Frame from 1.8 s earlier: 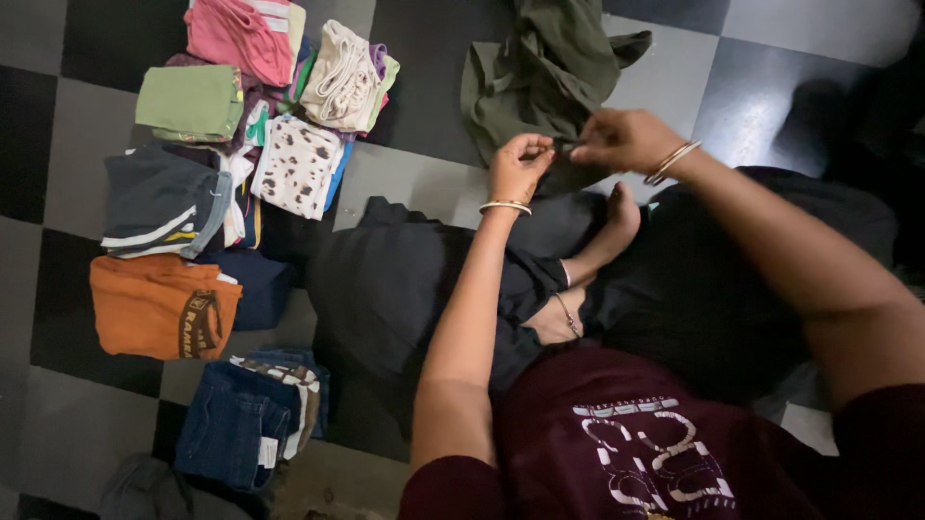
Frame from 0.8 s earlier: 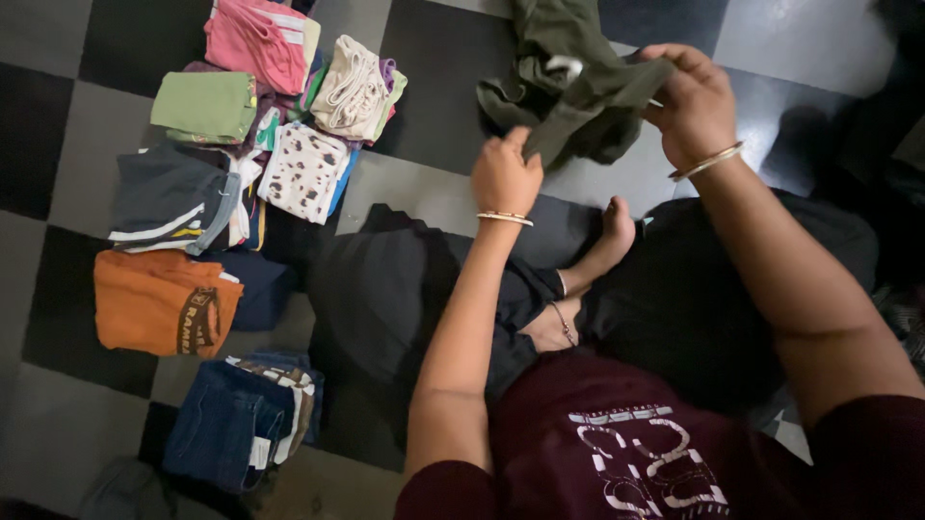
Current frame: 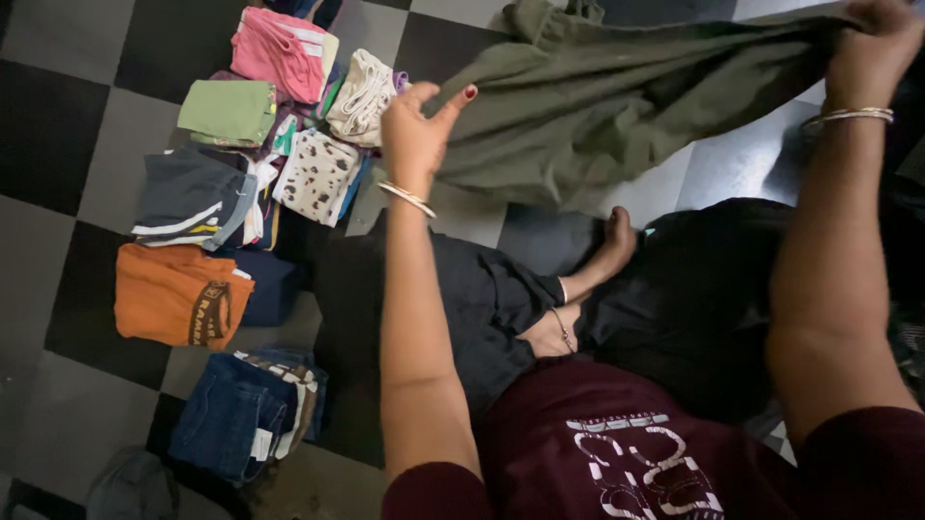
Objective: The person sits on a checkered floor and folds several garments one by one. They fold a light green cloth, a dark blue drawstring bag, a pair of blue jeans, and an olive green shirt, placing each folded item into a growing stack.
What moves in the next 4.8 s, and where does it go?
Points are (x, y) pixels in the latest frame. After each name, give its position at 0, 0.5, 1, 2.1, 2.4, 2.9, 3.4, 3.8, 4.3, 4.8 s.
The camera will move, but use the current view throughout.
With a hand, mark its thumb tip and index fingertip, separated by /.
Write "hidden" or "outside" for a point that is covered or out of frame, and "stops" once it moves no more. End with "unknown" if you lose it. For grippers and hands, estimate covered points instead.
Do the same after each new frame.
olive green shirt: (607, 98) (569, 130) (567, 128) (600, 91) (599, 108) (571, 143) (561, 146) (561, 143) (571, 139) (565, 147)
left hand: (474, 97)/(439, 104) (565, 167)/(569, 152) (562, 171)/(566, 144) (438, 114)/(442, 117) (386, 135)/(392, 124) (532, 163)/(530, 155) (532, 174)/(526, 148) (545, 192)/(539, 176) (530, 167)/(530, 163) (515, 156)/(509, 152)
right hand: (826, 43)/(829, 13) (615, 151)/(603, 148) (599, 130)/(600, 111) (769, 26)/(775, 36) (853, 4)/(849, 18) (637, 144)/(626, 141) (612, 196)/(611, 191) (577, 165)/(586, 161) (605, 167)/(595, 156) (605, 151)/(600, 147)

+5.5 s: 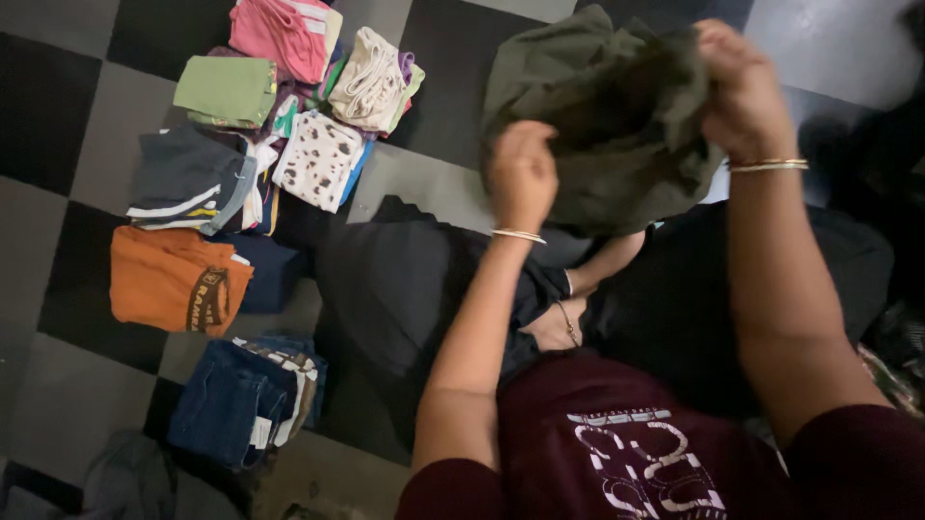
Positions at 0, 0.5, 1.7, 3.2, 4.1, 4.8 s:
olive green shirt: (604, 123) (599, 115) (629, 119) (644, 117) (593, 97) (579, 99)
left hand: (534, 144)/(538, 126) (590, 135)/(569, 102) (561, 54)/(565, 61) (616, 84)/(615, 60) (542, 134)/(504, 103) (573, 173)/(549, 185)
right hand: (715, 45)/(704, 45) (654, 76)/(645, 78) (692, 81)/(700, 83) outside (591, 184)/(561, 157) (630, 120)/(647, 95)

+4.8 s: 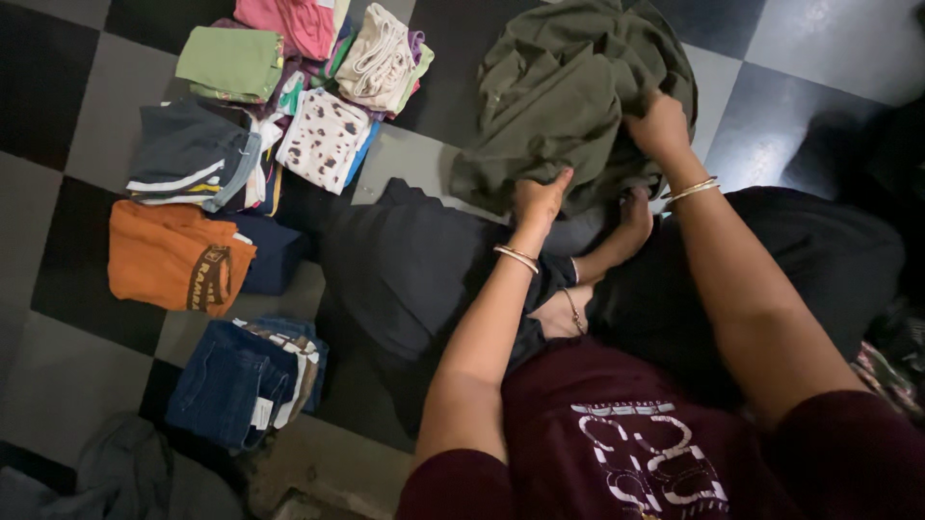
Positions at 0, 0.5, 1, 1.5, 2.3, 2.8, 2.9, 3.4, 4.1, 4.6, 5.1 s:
olive green shirt: (575, 98) (635, 26) (577, 101) (615, 95) (633, 98) (620, 120) (625, 112) (584, 128) (577, 125) (574, 132) (584, 121)
right hand: (627, 120)/(644, 94) (786, 32)/(776, 20) (665, 116)/(633, 92) (586, 83)/(578, 74) (906, 53)/(861, 28) (802, 51)/(804, 26) (861, 40)/(875, 9) (721, 84)/(709, 70) (617, 163)/(609, 138) (670, 193)/(650, 189) (605, 175)/(620, 176)

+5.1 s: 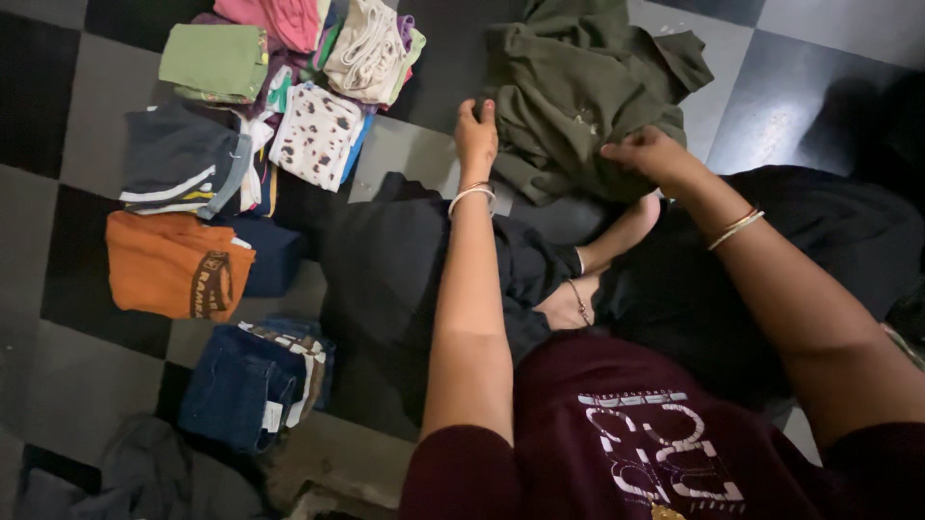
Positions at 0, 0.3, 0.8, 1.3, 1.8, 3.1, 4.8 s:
olive green shirt: (585, 98) (588, 101) (591, 93) (609, 99) (582, 88) (640, 101) hidden
left hand: (488, 101)/(471, 102) (496, 103)/(488, 123) (479, 93)/(492, 91) (528, 112)/(525, 88) (583, 143)/(586, 107) (665, 207)/(674, 199) unknown
right hand: (608, 154)/(623, 153) (660, 118)/(648, 114) (841, 53)/(871, 1) (835, 62)/(859, 37) (638, 119)/(641, 79) (865, 65)/(856, 47) unknown

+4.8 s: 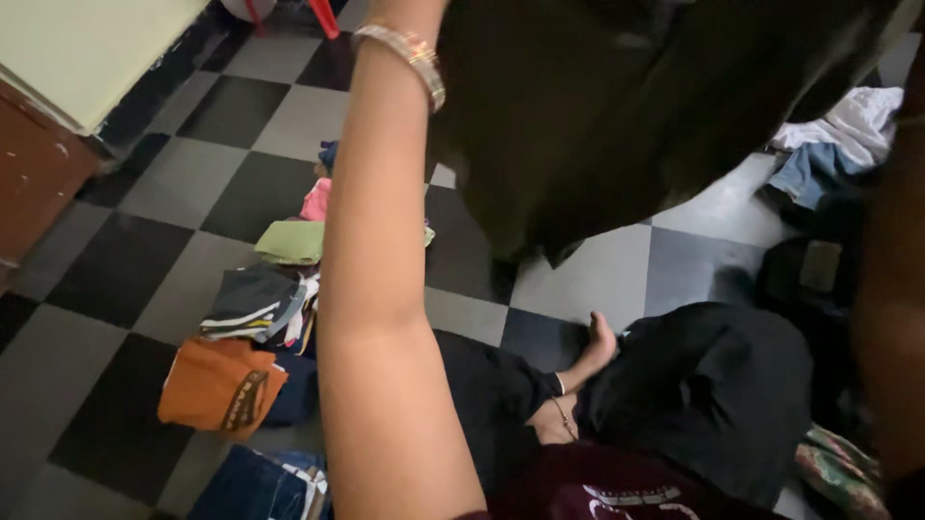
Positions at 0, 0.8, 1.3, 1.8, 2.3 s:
olive green shirt: hidden (656, 107) (633, 112) (634, 103) (622, 75)

